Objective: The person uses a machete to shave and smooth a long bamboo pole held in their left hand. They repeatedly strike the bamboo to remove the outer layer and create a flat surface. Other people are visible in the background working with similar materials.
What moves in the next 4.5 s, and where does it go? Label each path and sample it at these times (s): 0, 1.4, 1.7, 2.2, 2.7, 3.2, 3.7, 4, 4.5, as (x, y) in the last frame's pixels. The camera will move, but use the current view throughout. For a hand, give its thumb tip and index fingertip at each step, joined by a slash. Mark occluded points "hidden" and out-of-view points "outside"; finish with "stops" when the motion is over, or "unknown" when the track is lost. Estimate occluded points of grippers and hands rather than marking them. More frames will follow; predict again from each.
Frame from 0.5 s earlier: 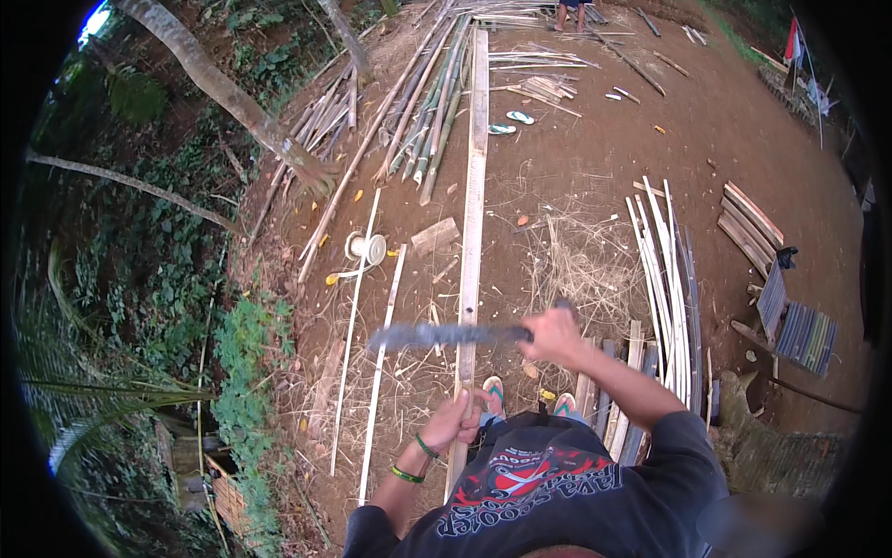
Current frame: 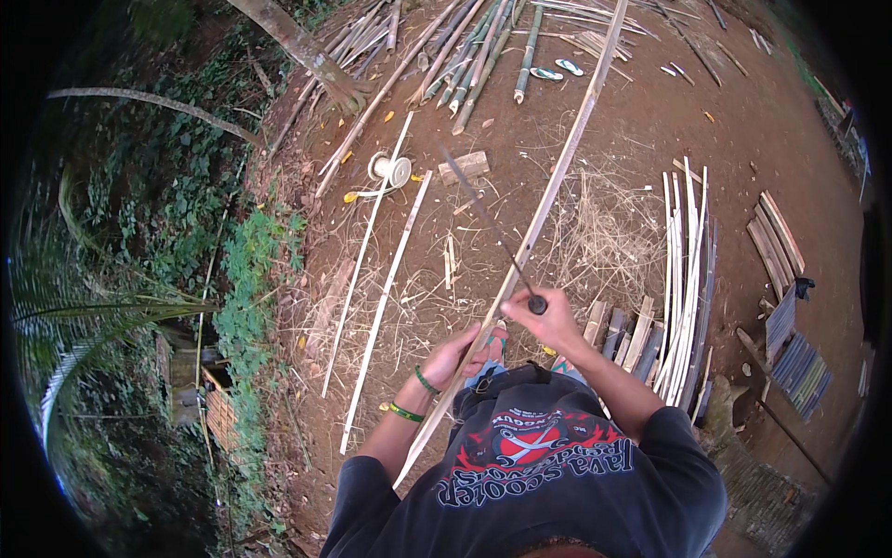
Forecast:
long split bamboo slat: (534, 237) (558, 193) (563, 196) (569, 195) (570, 204) (572, 214) (543, 214) (539, 210) (550, 211)
dark-bladed machete: (496, 233) (532, 187) (562, 179) (576, 181) (580, 182) (574, 189) (504, 278) (473, 313) (497, 280)
left hand: (473, 322)/(503, 336) (489, 308)/(508, 347) (476, 337)/(510, 345) (476, 369)/(503, 369) (483, 369)/(499, 374) (486, 354)/(496, 364) (474, 342)/(481, 343) (487, 336)/(486, 343) (489, 340)/(486, 348)
right hand: (508, 306)/(516, 311) (532, 258)/(536, 264) (534, 248)/(536, 260) (544, 239)/(547, 252) (551, 237)/(553, 251) (564, 254)/(572, 277) (525, 333)/(538, 336) (527, 337)/(535, 338) (543, 319)/(551, 323)

